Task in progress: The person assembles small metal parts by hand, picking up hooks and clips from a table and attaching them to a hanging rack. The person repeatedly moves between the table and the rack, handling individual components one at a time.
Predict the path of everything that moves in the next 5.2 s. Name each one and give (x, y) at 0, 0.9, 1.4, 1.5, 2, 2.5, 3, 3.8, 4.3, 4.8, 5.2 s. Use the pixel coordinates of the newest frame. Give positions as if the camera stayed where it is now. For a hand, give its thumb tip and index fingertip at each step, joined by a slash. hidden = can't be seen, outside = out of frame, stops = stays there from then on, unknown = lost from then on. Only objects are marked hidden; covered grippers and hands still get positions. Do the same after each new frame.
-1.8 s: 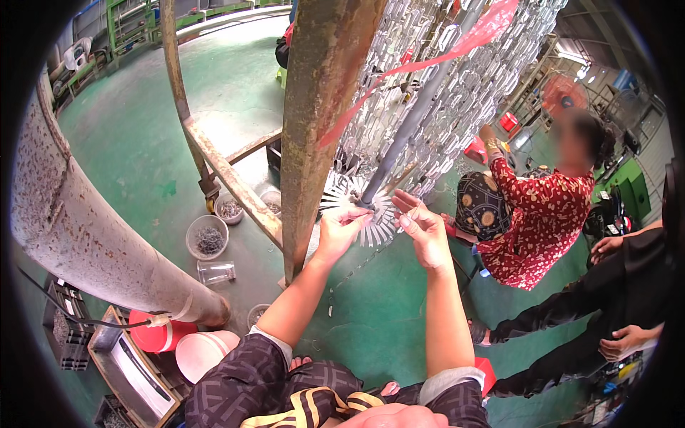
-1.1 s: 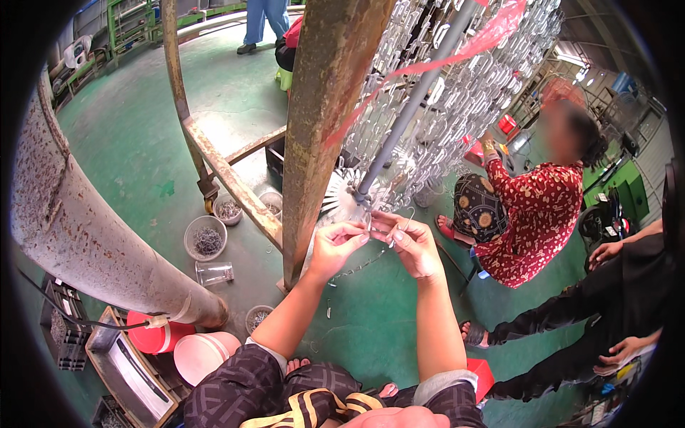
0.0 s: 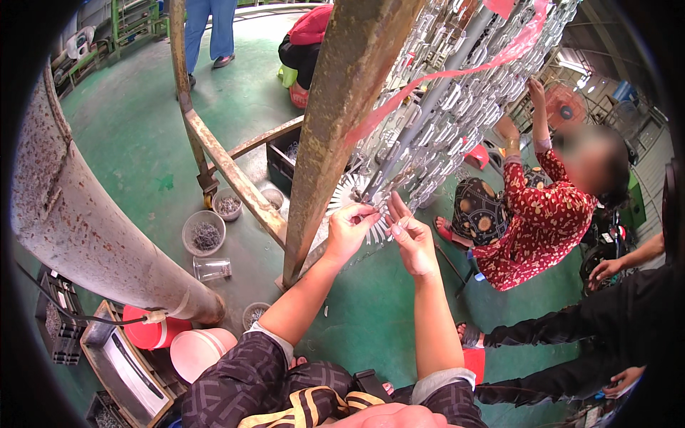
long chain of linked metal hooks: (377, 238) (361, 218) (359, 251) (359, 252) (372, 254) (390, 268) (393, 276) (398, 274) (388, 272) (384, 255) (378, 234)
left hand: (376, 215)/(375, 210) (352, 210)/(352, 206) (361, 225)/(362, 219) (363, 228)/(364, 220) (336, 256)/(336, 242) (335, 298)/(336, 290) (341, 302)/(340, 297) (367, 230)/(365, 224) (374, 219)/(371, 213) (375, 206)/(371, 199) (376, 203)/(371, 197)
right hand: (391, 228)/(389, 230) (372, 205)/(371, 210) (389, 218)/(385, 220) (390, 219)/(386, 223) (411, 222)/(405, 227) (441, 234)/(432, 236) (472, 234)/(458, 234) (444, 244)/(434, 244) (432, 242)/(423, 242) (414, 229)/(407, 229) (399, 214)/(398, 213)

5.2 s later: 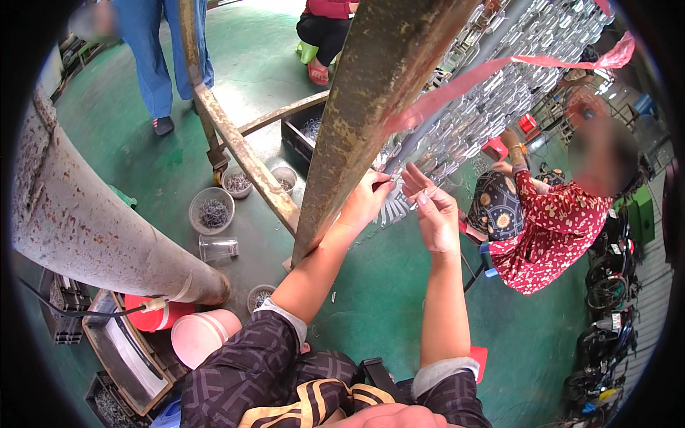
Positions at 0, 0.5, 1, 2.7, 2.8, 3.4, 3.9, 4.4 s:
long chain of linked metal hooks: (394, 217) (393, 226) (395, 237) (435, 245) (435, 245) (490, 237) hidden hidden
left hand: (392, 185)/(388, 178) (385, 202)/(384, 190) (352, 275)/(353, 263) (381, 185)/(378, 180) (380, 183)/(377, 179) (397, 253)/(420, 240) unknown
right hand: (417, 197)/(416, 197) (415, 204)/(413, 206) (452, 199)/(442, 208) (510, 186)/(501, 194) (509, 185)/(501, 194) (564, 90)/(555, 131) unknown

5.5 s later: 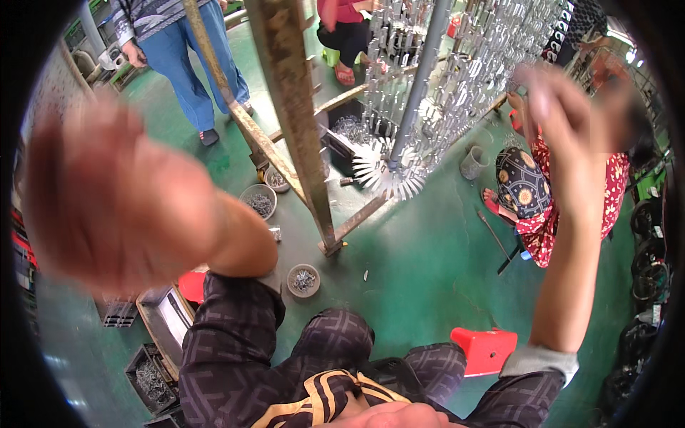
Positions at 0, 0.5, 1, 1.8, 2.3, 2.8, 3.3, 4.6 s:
left hand: (89, 159)/(102, 134) (363, 343)/(367, 326) (516, 306)/(510, 301) (605, 343)/(600, 341) (627, 287)/(623, 287) (629, 245)/(627, 246) (645, 216)/(643, 217) (625, 157)/(624, 158)
right hand: (526, 98)/(514, 91) (573, 404)/(575, 395) unknown

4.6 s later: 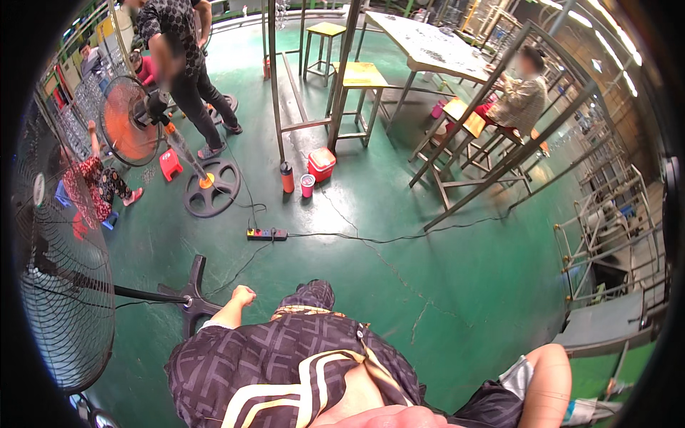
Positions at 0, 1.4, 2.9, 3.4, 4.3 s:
wooden-top stool: (360, 77) (360, 77) (330, 74) (343, 68) hidden
left hand: (254, 299)/(254, 299) (363, 110)/(362, 111) (354, 84)/(350, 86) (348, 74)/(342, 75) (344, 60)/(341, 61)
right hand: outside (413, 113)/(413, 117) (433, 76)/(434, 83) (434, 81)/(433, 88) (431, 81)/(428, 86)

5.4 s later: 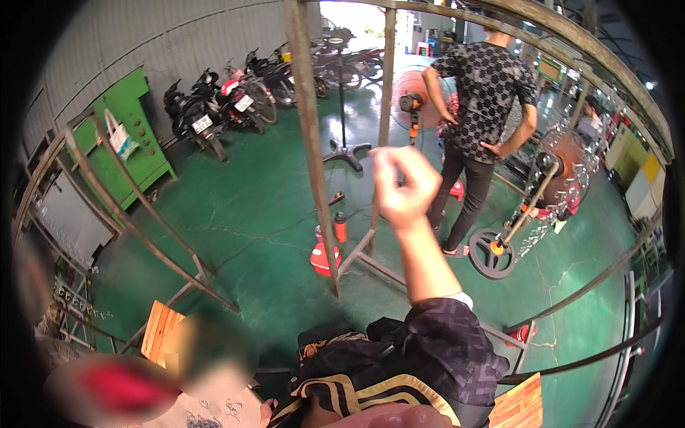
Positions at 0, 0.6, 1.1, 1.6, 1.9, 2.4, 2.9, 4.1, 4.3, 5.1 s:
short chain of linked silver hooks: (546, 203) (546, 203) (535, 197) (471, 196) (380, 222) (279, 289) (272, 343) hidden hidden (287, 384)
flat silver hook: hidden hidden hidden hidden hidden hidden hidden outside outside (263, 420)
left hand: (275, 397)/(272, 396) (275, 395)/(272, 395) (272, 404)/(270, 404) (272, 404)/(271, 404) (271, 400)/(271, 400) (247, 367)/(239, 365) (263, 371)/(254, 371) (300, 412)/(297, 415) (301, 413)/(297, 415) (281, 411)/(278, 415)
right hand: (381, 155)/(381, 154) (604, 82)/(617, 95) (604, 57)/(604, 59) (528, 96)/(518, 95) (401, 150)/(400, 160) (248, 291)/(244, 282) (263, 372)/(256, 366) outside outside (261, 413)/(257, 419)

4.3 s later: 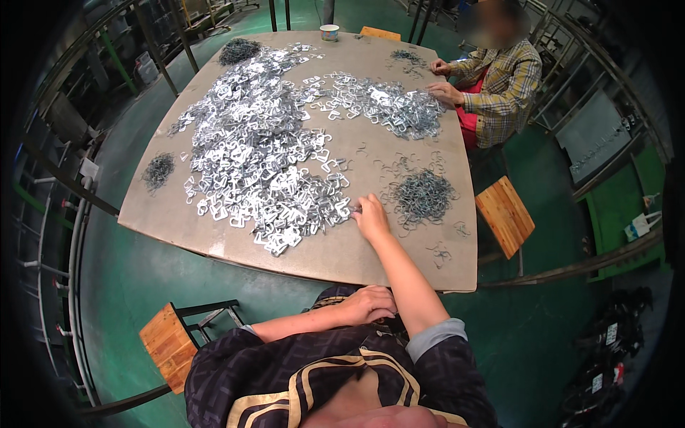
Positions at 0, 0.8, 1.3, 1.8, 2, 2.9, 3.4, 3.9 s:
flat silver hook: (356, 209) (417, 283) (422, 296) (429, 304) (426, 302) (426, 307) (430, 310) (420, 303)
flat silver hook: hidden (341, 182) (341, 182) (341, 182) (341, 182) (338, 164) (377, 167) (402, 217)
left hand: (391, 317)/(392, 312) (409, 304)/(408, 298) (401, 276)/(400, 259) (426, 218)/(417, 201) (422, 209)/(411, 188) (359, 170)/(350, 160) (370, 166)/(368, 159) (387, 236)/(384, 225)
right hand: (355, 214)/(358, 205) (424, 287)/(421, 277) (430, 301)/(431, 293) (436, 311)/(436, 302) (436, 310)/(435, 302) (433, 315)/(435, 306) (433, 316)/(435, 308) (424, 312)/(426, 303)

